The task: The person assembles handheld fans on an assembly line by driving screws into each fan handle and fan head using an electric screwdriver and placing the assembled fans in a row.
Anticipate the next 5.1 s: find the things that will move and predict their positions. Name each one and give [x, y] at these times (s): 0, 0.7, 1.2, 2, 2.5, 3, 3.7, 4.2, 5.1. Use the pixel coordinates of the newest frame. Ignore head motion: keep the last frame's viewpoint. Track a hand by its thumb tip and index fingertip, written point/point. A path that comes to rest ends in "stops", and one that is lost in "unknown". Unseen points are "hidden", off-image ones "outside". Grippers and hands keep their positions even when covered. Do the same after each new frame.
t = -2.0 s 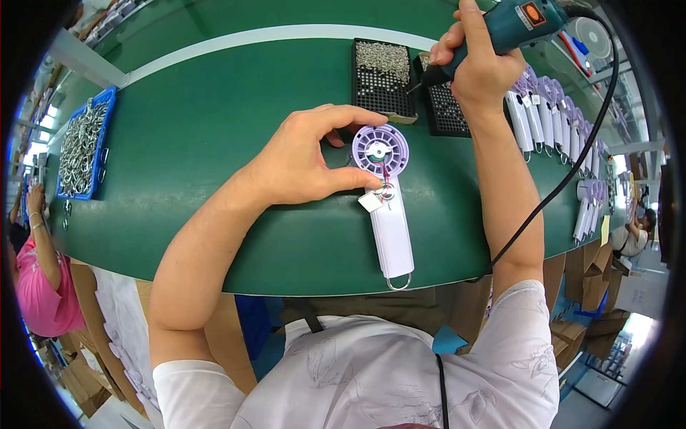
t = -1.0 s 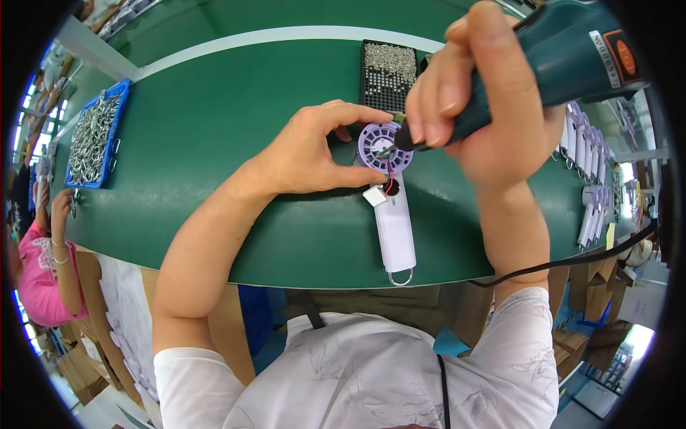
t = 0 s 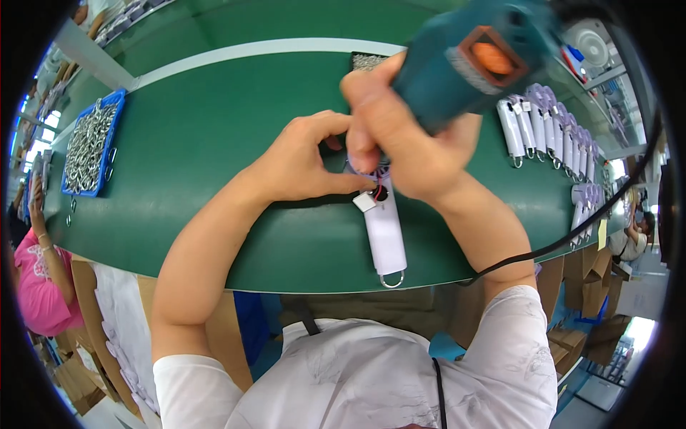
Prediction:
teal electric screwdriver: [456, 73] [578, 112] [554, 121] [542, 101] [563, 98] [551, 106] [546, 106] [549, 107] [543, 103]
left hand: [367, 186]/[367, 141] [362, 186]/[374, 132] [362, 192]/[373, 132] [363, 192]/[375, 132] [371, 189]/[376, 126] [368, 193]/[374, 136] stops
right hand: [351, 94]/[357, 94] [532, 75]/[513, 69] [536, 90]/[526, 91] [510, 76]/[507, 83] [555, 55]/[537, 55] [532, 77]/[523, 80] [524, 79]/[513, 80] [526, 81]/[518, 84] [515, 76]/[512, 82]

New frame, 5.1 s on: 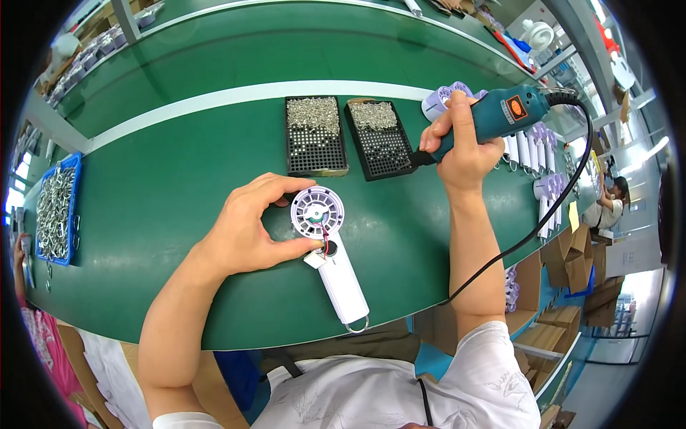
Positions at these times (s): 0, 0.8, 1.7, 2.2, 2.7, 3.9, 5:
teal electric screwdriver: [488, 118] [487, 158] [411, 130] [362, 91] [385, 64] [383, 66] [398, 61]
right hand: [454, 96]/[452, 102] [472, 112]/[440, 108] [326, 121]/[325, 126] [274, 123]/[285, 132] [339, 46]/[334, 56] [338, 49]/[334, 63] [353, 39]/[348, 51]

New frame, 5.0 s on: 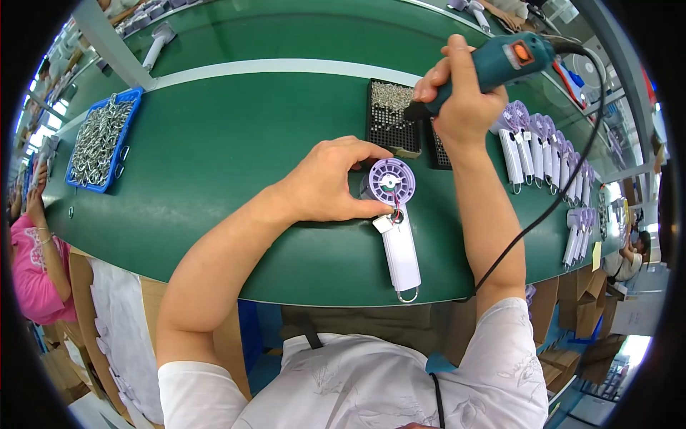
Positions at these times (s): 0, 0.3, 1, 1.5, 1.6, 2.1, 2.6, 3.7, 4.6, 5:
teal electric screwdriver: [486, 69] [545, 113] [504, 105] [490, 113] [500, 115] [430, 212] [422, 243] hidden [502, 262] [495, 256]
white and lilac handheld fan: [397, 226] [395, 220] [396, 221] [404, 215] [408, 211] [409, 208] [413, 208] hidden hidden hidden
white and lilac handheld fan: [156, 47] [156, 47] [156, 47] [156, 47] [156, 47] [156, 47] [156, 47] [156, 47] [228, 17] [269, 40]
left hand: [384, 209]/[389, 157] [379, 206]/[382, 154] [378, 207]/[380, 154] [393, 204]/[388, 154] [395, 202]/[392, 153] [396, 195]/[390, 147] [369, 189]/[373, 149] [368, 112]/[351, 109] [239, 25]/[227, 30] [266, 56]/[308, 52]
right hand: [453, 41]/[445, 50] [542, 84]/[509, 75] [445, 108]/[439, 115] [454, 124]/[455, 130] [461, 119]/[457, 123] [426, 234]/[437, 204] [430, 261]/[442, 235] [540, 235]/[556, 221] [506, 272]/[521, 240] [488, 239]/[516, 203]

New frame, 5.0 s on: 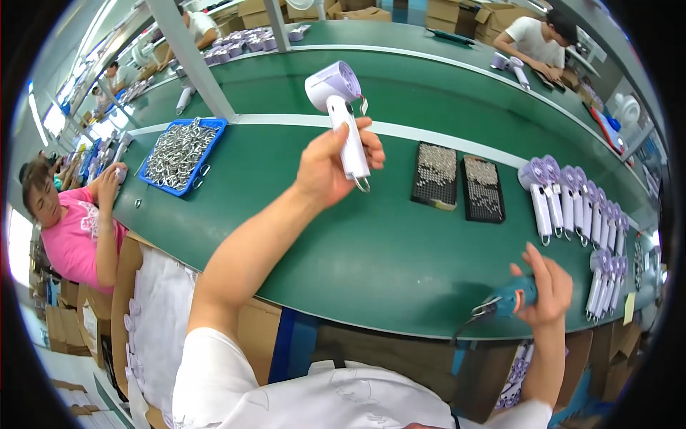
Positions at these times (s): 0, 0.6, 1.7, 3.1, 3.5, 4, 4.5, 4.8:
teal electric screwdriver: [512, 297] [409, 262] [495, 125] [490, 131] [481, 160] [463, 176] [456, 192] [461, 187]
white and lilac handheld fan: [342, 118] [384, 178] [380, 179] [375, 178] [373, 178] [369, 179] [361, 182] [359, 179]
left hand: [337, 120]/[369, 119] [401, 213]/[410, 188] [403, 204]/[397, 210] [398, 195]/[390, 203] [397, 194]/[392, 202] [398, 196]/[394, 205] stops
right hand: [508, 283]/[532, 248] [423, 254]/[425, 214] [467, 106]/[463, 111] [458, 114]/[457, 119] [474, 135]/[445, 137] [432, 167]/[416, 170] [405, 192]/[414, 199] [407, 189]/[415, 178]

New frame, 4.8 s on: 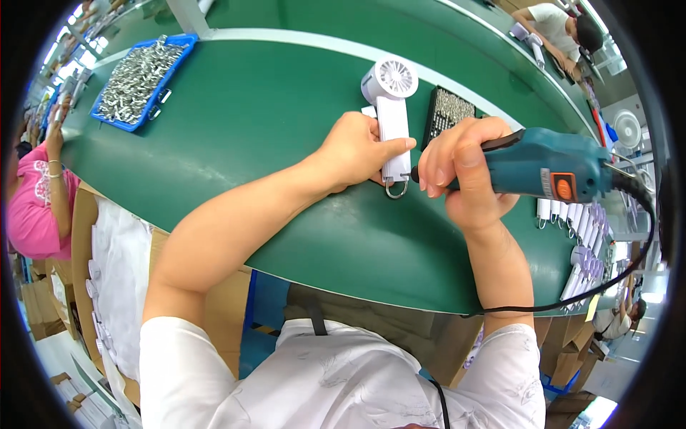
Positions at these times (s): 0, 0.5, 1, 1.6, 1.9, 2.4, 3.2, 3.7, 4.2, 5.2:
teal electric screwdriver: [520, 166] [568, 127] [429, 131] [442, 123] [556, 119] [546, 108] [537, 107] [540, 110] [553, 141] [533, 134]
white and lilac handheld fan: [392, 120] [384, 122] [365, 196] [379, 214] [399, 222] [409, 225] stops
left hand: [412, 143]/[402, 150] [371, 159]/[345, 142] [364, 230]/[339, 205] [381, 200]/[390, 148] [401, 208]/[410, 156] [412, 213]/[423, 158] stops
right hand: [451, 148]/[462, 136] [536, 101]/[521, 104] [411, 152]/[419, 160] [421, 139]/[437, 153] [562, 65]/[547, 86] [528, 73]/[515, 85] [515, 74]/[504, 91] [517, 75]/[510, 88] [592, 139]/[574, 147] [516, 98]/[488, 103]

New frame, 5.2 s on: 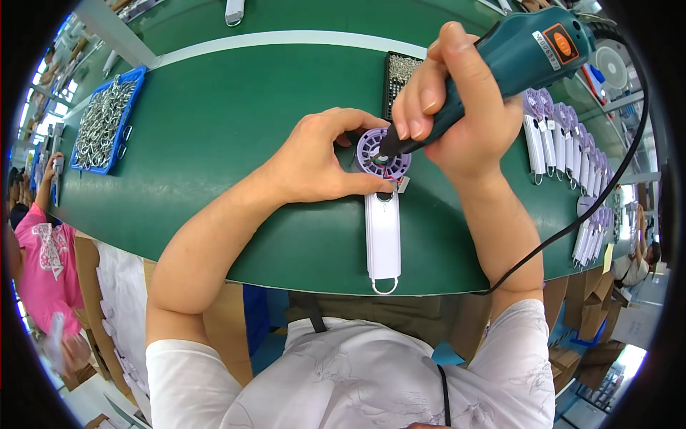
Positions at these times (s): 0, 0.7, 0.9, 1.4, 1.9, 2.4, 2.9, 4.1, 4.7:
teal electric screwdriver: [493, 73] [463, 64] [594, 102] [567, 125] [564, 123] [549, 92] [576, 144] [567, 161] [569, 182]
white and lilac handheld fan: [383, 207] [383, 203] [381, 205] [387, 208] [388, 210] [387, 209] [407, 215] [411, 223] [412, 224]
left hand: [384, 190]/[382, 129] [382, 187]/[375, 145] [381, 189]/[382, 135] [386, 188]/[386, 130] [387, 191]/[386, 131] [386, 189]/[387, 131] [405, 199]/[403, 139] [412, 213]/[415, 146] [402, 173]/[402, 164]
right hand: [458, 34]/[425, 50] [361, 77]/[362, 84] [573, 59]/[553, 49] [552, 91]/[542, 96] [548, 89]/[539, 94] [521, 63]/[517, 73] [593, 107]/[573, 98] [589, 127]/[559, 111] [598, 157]/[568, 139]

